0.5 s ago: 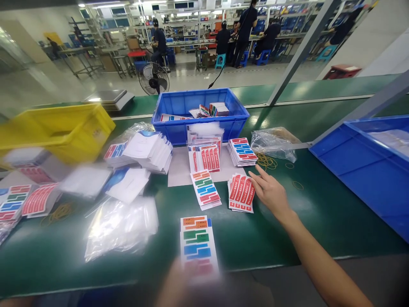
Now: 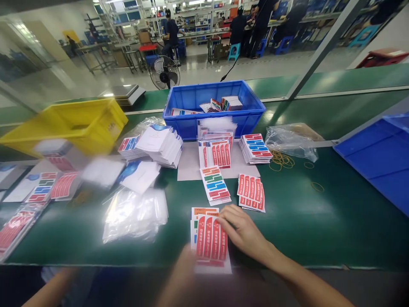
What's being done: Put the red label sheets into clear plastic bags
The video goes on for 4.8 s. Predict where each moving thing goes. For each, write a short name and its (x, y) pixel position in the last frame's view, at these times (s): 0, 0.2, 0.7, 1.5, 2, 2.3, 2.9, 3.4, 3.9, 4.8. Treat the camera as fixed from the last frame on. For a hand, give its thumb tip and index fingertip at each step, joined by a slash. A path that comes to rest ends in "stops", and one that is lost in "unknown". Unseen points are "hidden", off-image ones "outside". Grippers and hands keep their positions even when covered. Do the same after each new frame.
red label sheet: (212, 239) (208, 245) (209, 239) (201, 232) (201, 221) (202, 224) (200, 241) (199, 245) (200, 248) (201, 254)
multicolored label sheet with booklet: (203, 229) (206, 229) (209, 236) (200, 230) (202, 217) (208, 215) (202, 229) (196, 234) (195, 237) (201, 238)
clear plastic bag: hidden hidden hidden hidden hidden (119, 226) (175, 215) (190, 225) (188, 219) (190, 217)
left hand: (199, 246)/(208, 246) (210, 256)/(214, 250) (197, 252)/(202, 248) (121, 226)/(125, 224) (120, 228)/(121, 228) (117, 227)/(120, 229) (186, 235)/(186, 235) (204, 249)/(202, 260) (203, 248)/(206, 249) (190, 241)/(191, 250)
right hand: (220, 219)/(222, 229) (211, 226)/(208, 210) (207, 240)/(199, 230) (206, 233)/(202, 234) (209, 223)/(205, 223) (214, 218)/(209, 207) (210, 233)/(202, 235) (204, 242)/(199, 247) (207, 246)/(207, 257) (207, 248)/(212, 259)

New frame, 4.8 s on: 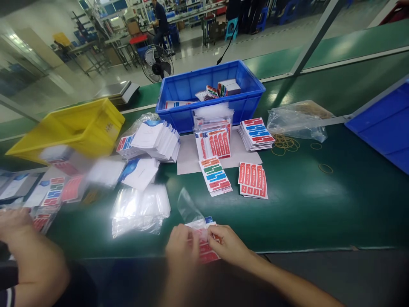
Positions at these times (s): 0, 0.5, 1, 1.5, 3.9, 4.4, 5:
red label sheet: (204, 243) (203, 236) (222, 217) (212, 215) hidden hidden (212, 211)
multicolored label sheet with booklet: (203, 229) (202, 222) (223, 212) (218, 207) hidden hidden (218, 202)
clear plastic bag: (191, 210) (182, 220) (115, 225) (175, 210) (172, 250) (181, 219) (182, 197)
left hand: (192, 232)/(193, 240) (192, 233)/(192, 244) (127, 228)/(130, 235) (175, 218)/(179, 223) (202, 256)/(201, 244) (207, 221)/(207, 214) (189, 200)/(182, 194)
right hand: (210, 237)/(215, 248) (211, 226)/(214, 237) (231, 220)/(249, 193) (216, 217)/(216, 220) unknown

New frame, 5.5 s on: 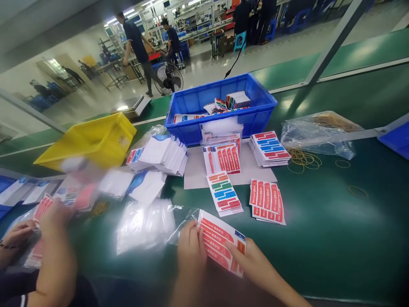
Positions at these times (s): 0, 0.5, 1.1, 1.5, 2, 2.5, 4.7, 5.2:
red label sheet: (219, 243) (218, 246) (209, 234) (216, 243) (198, 241) (215, 263) (222, 156) (215, 151)
multicolored label sheet with booklet: (224, 234) (222, 236) (216, 225) hidden hidden hidden hidden hidden
clear plastic bag: (185, 226) (184, 232) (192, 223) (207, 233) (201, 239) (216, 261) (221, 154) (214, 150)
left hand: (198, 232)/(201, 231) (200, 238)/(204, 236) (208, 241)/(216, 241) (213, 251)/(221, 248) (221, 264)/(229, 261) (203, 245)/(205, 245) unknown
right hand: (223, 244)/(220, 247) (220, 246)/(223, 257) (219, 237)/(214, 233) (222, 251)/(218, 222) (215, 248)/(213, 239) (229, 238)/(223, 245) (224, 165)/(233, 140) (226, 161)/(228, 140)

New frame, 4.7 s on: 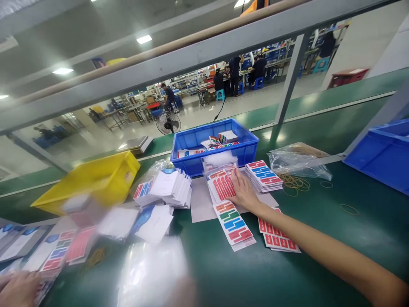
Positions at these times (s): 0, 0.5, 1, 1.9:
red label sheet: (223, 184) (216, 180) (222, 183) (224, 180)
stack of bagged label sets: (220, 187) (220, 187) (220, 187) (222, 177)
right hand: (226, 192)/(231, 169) (227, 189)/(226, 169) (231, 195)/(229, 172) (227, 177)/(234, 164)

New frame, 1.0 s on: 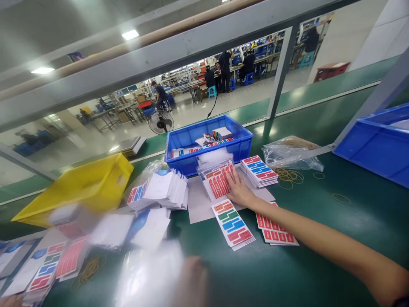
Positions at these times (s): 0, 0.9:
left hand: (203, 261)/(203, 253) (216, 178)/(207, 173)
right hand: (228, 193)/(226, 170) (224, 175)/(229, 161)

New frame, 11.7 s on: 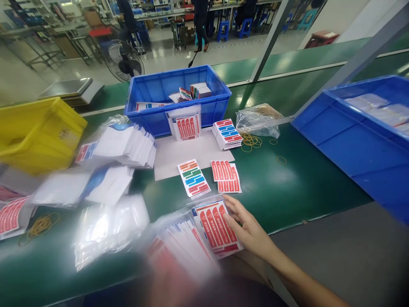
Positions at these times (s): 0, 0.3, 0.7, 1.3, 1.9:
right hand: (225, 215)/(220, 200) (210, 230)/(223, 247) (217, 221)/(211, 206) (208, 236)/(204, 239) (204, 239)/(201, 250)

